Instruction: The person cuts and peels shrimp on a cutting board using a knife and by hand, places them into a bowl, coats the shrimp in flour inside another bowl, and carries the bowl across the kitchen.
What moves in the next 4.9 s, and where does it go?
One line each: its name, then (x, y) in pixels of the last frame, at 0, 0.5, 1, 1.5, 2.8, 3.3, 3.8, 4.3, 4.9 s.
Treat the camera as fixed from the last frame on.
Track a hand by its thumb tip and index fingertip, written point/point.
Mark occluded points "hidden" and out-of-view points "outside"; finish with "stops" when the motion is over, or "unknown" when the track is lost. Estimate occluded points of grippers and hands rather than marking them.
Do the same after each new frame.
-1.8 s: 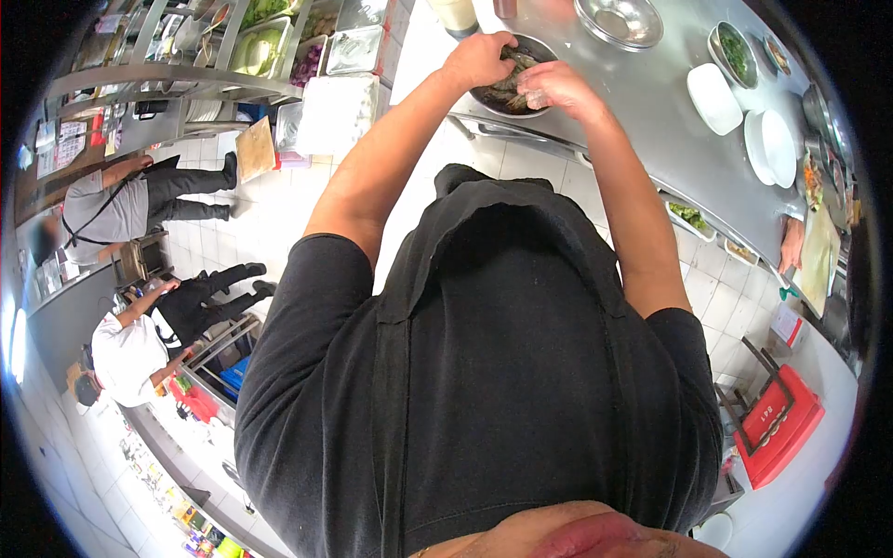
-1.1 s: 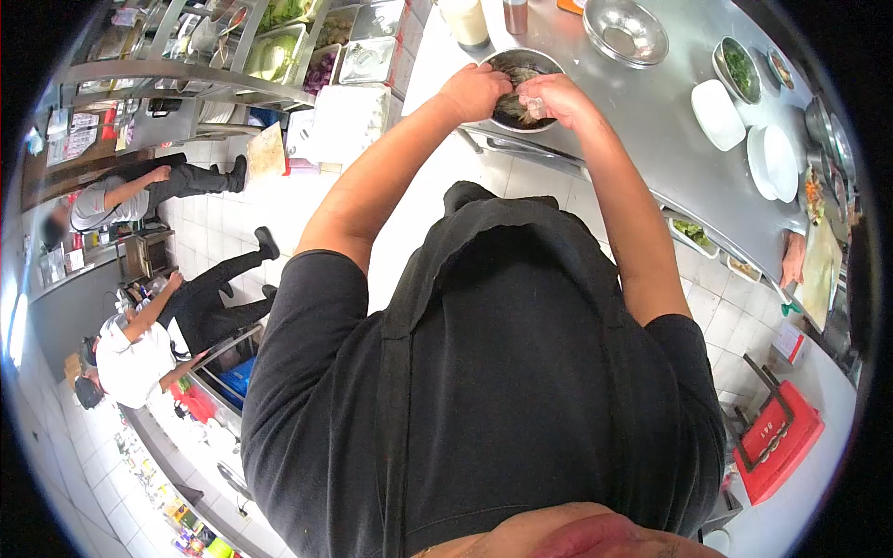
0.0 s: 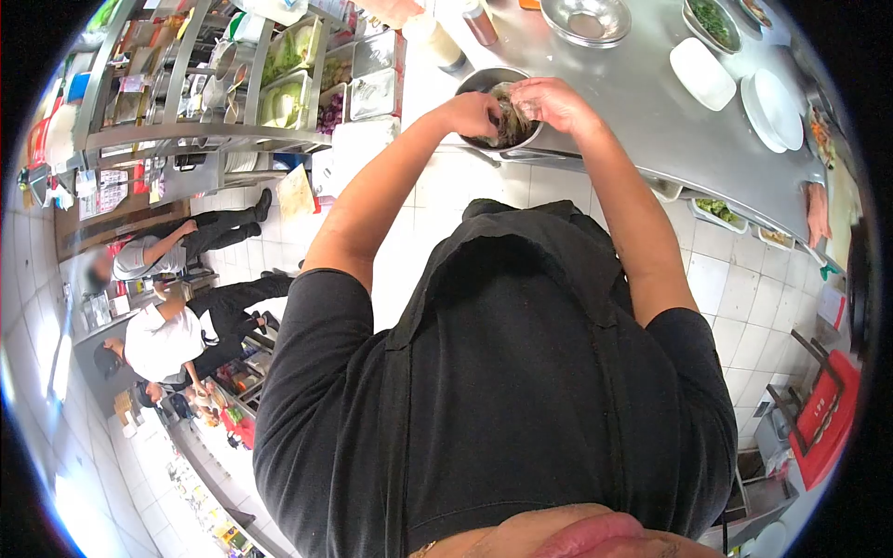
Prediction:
left hand: (493, 133)/(497, 115) (494, 119)/(497, 110) (477, 104)/(479, 97) (477, 98)/(473, 89) (471, 92)/(461, 82) (456, 87)/(448, 82) (446, 86)/(440, 84) (467, 88)/(465, 78) (486, 126)/(492, 105)
right hand: (515, 95)/(510, 91) (507, 141)/(504, 119) (490, 100)/(488, 95) (482, 86)/(480, 77) (480, 73)/(472, 67) (469, 70)/(465, 63) (475, 79)/(472, 77) (493, 77)/(497, 77) (509, 77)/(510, 76)

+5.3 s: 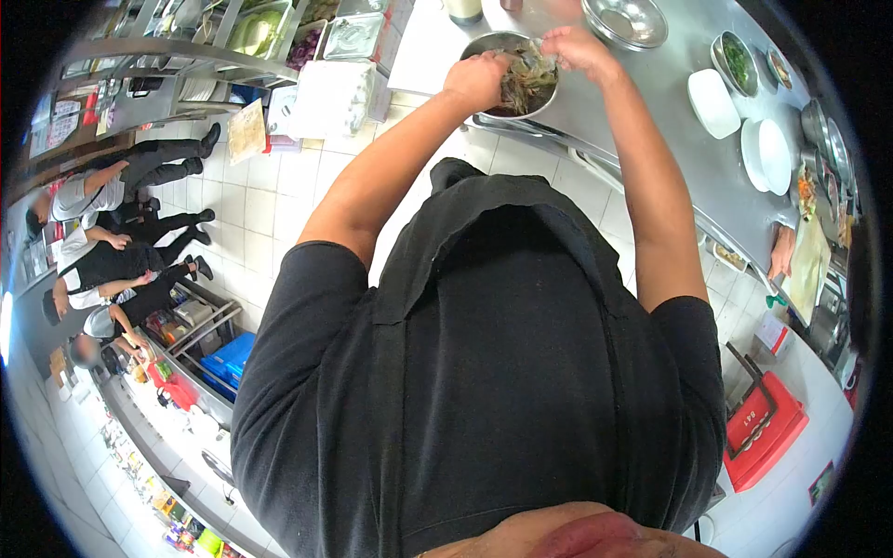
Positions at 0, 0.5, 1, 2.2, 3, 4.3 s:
left hand: (494, 83)/(502, 70) (481, 55)/(481, 44) (487, 57)/(488, 42) (468, 81)/(465, 67) (468, 69)/(445, 43) (460, 22)/(445, 10)
right hand: (541, 47)/(540, 44) (533, 45)/(532, 42) (528, 54)/(528, 43) (520, 93)/(521, 87) (536, 39)/(556, 50) (492, 39)/(492, 40)

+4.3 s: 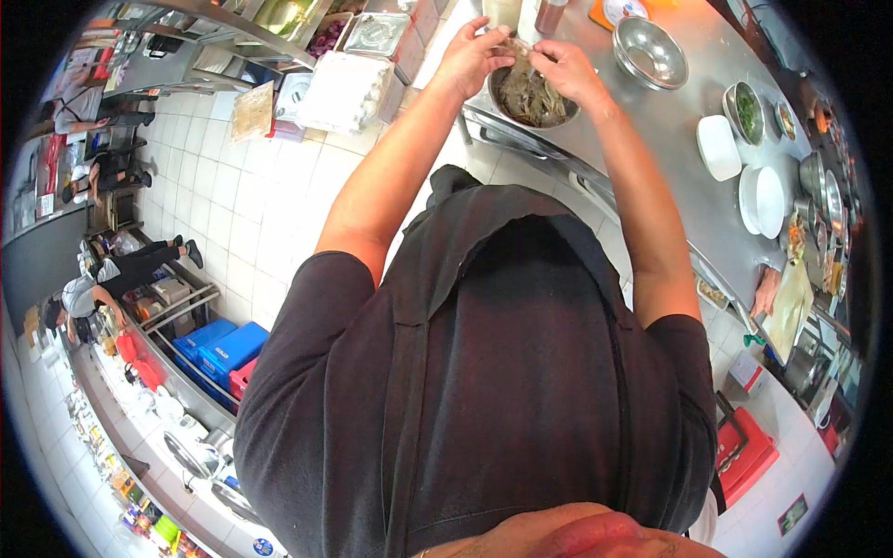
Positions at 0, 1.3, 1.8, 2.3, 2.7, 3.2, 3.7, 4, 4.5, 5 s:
left hand: (506, 35)/(490, 21) (510, 62)/(504, 52) (514, 68)/(509, 58) (520, 66)/(518, 59) (526, 67)/(525, 59) (456, 65)/(454, 60) (328, 200)/(327, 199) (311, 228)/(313, 226) (276, 233)/(276, 237) (284, 235)/(285, 242)
right hand: (531, 57)/(529, 58) (541, 29)/(525, 18) (530, 51)/(522, 39) (551, 40)/(543, 30) (552, 57)/(543, 41) (541, 58)/(542, 50) (415, 24)/(418, 11) (289, 7)/(297, 3) outside (234, 14)/(231, 14)

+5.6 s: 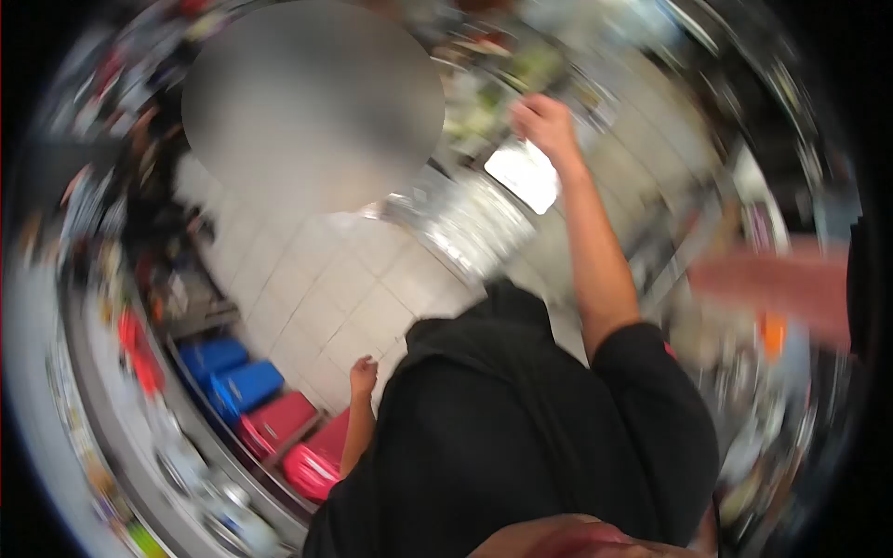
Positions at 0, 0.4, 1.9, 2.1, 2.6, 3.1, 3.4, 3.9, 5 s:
round metal bowl of flour: hidden hidden hidden hidden hidden (605, 433) (637, 497) (705, 448) (706, 448)
left hand: (375, 361)/(371, 356) (372, 319)/(372, 311) (393, 373)/(392, 363) (392, 394)/(390, 384) (416, 413)/(413, 403) (413, 395)/(412, 385) (443, 391)/(443, 381) (479, 412)/(477, 401) (628, 411)/(631, 402)
right hand: (516, 107)/(514, 112) (721, 445)/(719, 440) (604, 419)/(601, 415) (612, 377)/(606, 374) (626, 360)/(624, 358) (595, 456)/(595, 450) (617, 515)/(619, 510) (691, 470)/(689, 465) (666, 411)/(677, 404)

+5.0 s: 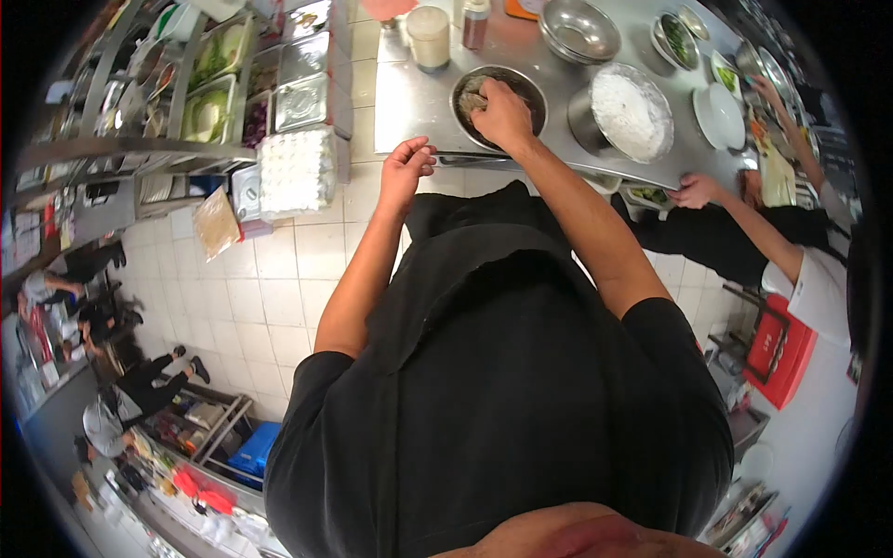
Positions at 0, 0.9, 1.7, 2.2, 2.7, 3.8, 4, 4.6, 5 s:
handful of raw shrimp: (481, 100) (611, 121) (609, 117) (607, 119) (609, 128) (611, 120) (611, 111) (612, 110) (603, 119)
left hand: (426, 149)/(428, 141) (460, 109)/(453, 104) (455, 93)/(448, 88) (456, 89)/(452, 85) (461, 84)/(450, 74) (608, 111)/(610, 102) (611, 109)/(614, 102) (614, 77)/(616, 65) (558, 37)/(552, 31)
right hand: (478, 108)/(486, 92) (614, 84)/(611, 82) (616, 103)/(612, 95) (611, 106)/(609, 101) (617, 99)/(618, 101) (630, 126)/(628, 122) (627, 125)/(628, 121) (622, 96)/(620, 90) (612, 120)/(608, 103)

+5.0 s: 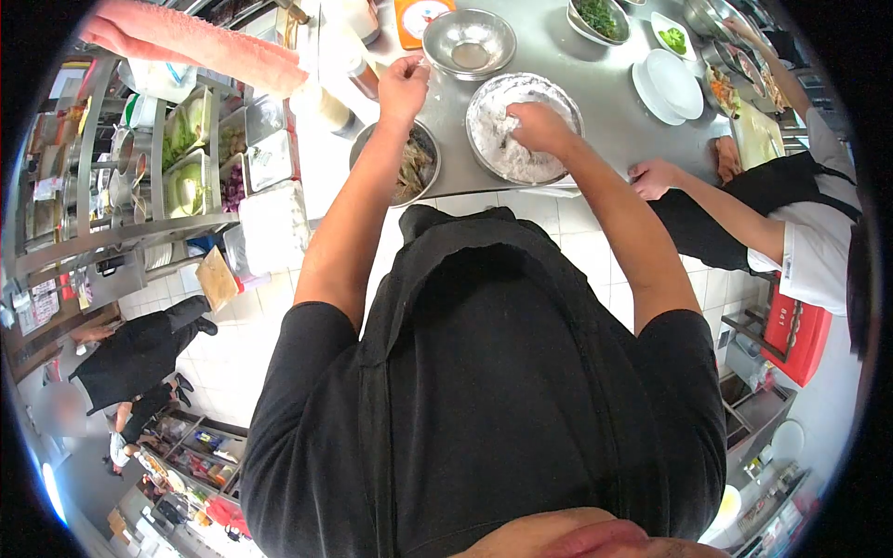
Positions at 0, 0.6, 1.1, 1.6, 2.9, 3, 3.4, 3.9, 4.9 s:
handful of raw shrimp: (513, 133) (513, 136) (528, 117) (524, 121) stops
small steel bowl with pale bits: hidden hidden hidden outside outside outside outside outside (577, 92)
left hand: (426, 69)/(423, 63) (428, 50)/(416, 50) (434, 50)/(426, 53) (430, 57)/(422, 56) (488, 86)/(482, 87) (489, 87)/(482, 91) (481, 94)/(476, 99) (483, 90)/(478, 95) (348, 166)/(352, 166)
right hand: (515, 134)/(510, 115) (516, 138)/(505, 120) (545, 110)/(535, 98) (536, 112)/(529, 99) (618, 6)/(617, 6) outside (623, 4)/(628, 0) outside (575, 116)/(588, 96)

